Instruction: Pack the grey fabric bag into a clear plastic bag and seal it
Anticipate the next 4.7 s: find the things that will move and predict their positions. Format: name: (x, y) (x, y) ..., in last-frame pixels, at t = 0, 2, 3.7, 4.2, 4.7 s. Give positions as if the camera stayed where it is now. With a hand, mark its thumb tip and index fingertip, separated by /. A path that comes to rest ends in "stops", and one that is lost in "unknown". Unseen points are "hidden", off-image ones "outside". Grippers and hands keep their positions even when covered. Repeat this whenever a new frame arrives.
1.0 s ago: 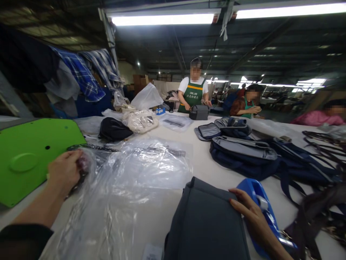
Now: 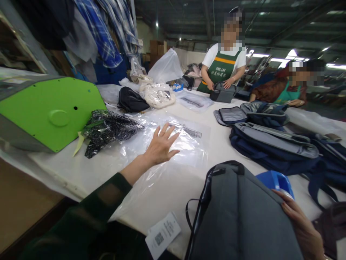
grey fabric bag: (241, 218) (202, 203) (215, 207) (229, 207) (207, 202)
left hand: (177, 151)/(179, 134) (183, 217)/(185, 222) (176, 213)/(179, 214) (189, 188)/(194, 193) (205, 180)/(210, 186)

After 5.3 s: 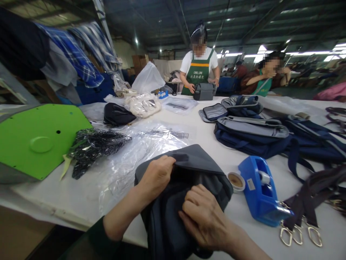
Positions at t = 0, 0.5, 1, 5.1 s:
grey fabric bag: (181, 195) (184, 193) (184, 191) (179, 186)
left hand: (170, 164)/(177, 166) (179, 167)/(184, 170) (177, 165)/(186, 159) unknown
right hand: (183, 208)/(190, 216) (178, 173)/(173, 170) (179, 174)/(181, 168) (222, 179)/(218, 170)

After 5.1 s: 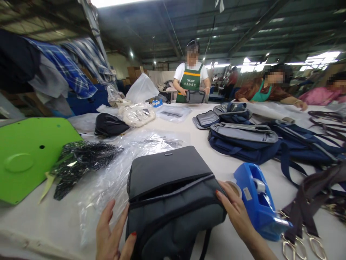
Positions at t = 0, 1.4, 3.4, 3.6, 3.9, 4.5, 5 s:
grey fabric bag: (172, 202) (176, 189) stops
right hand: (217, 191)/(212, 181) (210, 182)/(208, 186) (202, 162)/(210, 169) (203, 156)/(208, 160) (197, 167)/(196, 163) (206, 182)/(205, 169) (206, 182)/(205, 169)

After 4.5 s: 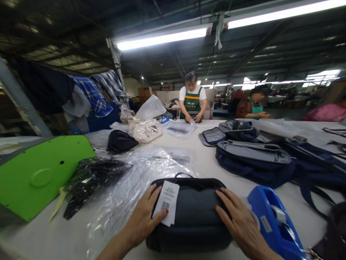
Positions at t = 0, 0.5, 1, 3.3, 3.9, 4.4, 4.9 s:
grey fabric bag: (189, 214) (189, 215) (188, 215) (185, 202) (186, 211) (187, 213) (191, 213)
left hand: (163, 207)/(160, 187) (178, 212)/(170, 193) (154, 167)/(158, 168) (169, 170)/(172, 181) (169, 184)/(179, 179) (196, 173)/(195, 174) (208, 177)/(208, 177)

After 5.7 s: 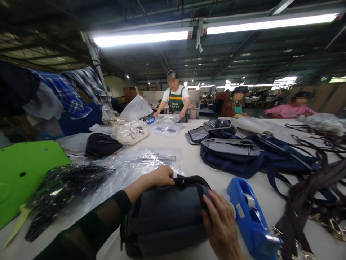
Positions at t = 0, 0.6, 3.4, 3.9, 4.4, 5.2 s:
grey fabric bag: (168, 217) (172, 221) hidden (175, 235) stops
clear plastic bag: (122, 181) (122, 181) (125, 191) (138, 178) (155, 169) (185, 189)
left hand: (173, 182)/(172, 183) (187, 179)/(187, 190) (85, 236)/(90, 238) (118, 174)/(122, 173) (130, 171)/(134, 167) (137, 184)/(137, 184)
right hand: (204, 215)/(203, 202) (203, 226)/(198, 221) unknown

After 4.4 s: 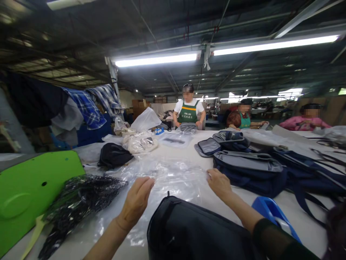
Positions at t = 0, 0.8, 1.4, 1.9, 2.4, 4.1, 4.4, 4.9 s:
grey fabric bag: (197, 233) (197, 233) (197, 233) (197, 233) (197, 233) outside outside outside
clear plastic bag: (170, 184) (208, 210) (210, 234) (214, 238) (212, 240) (215, 236) (211, 236) (204, 232)
left hand: (152, 187)/(155, 182) (156, 201)/(154, 201) outside/(154, 213) (156, 245)/(151, 221) (153, 238)/(146, 226) (161, 257)/(154, 229) stops
right hand: (209, 175)/(206, 174) (269, 254)/(264, 247) outside unknown

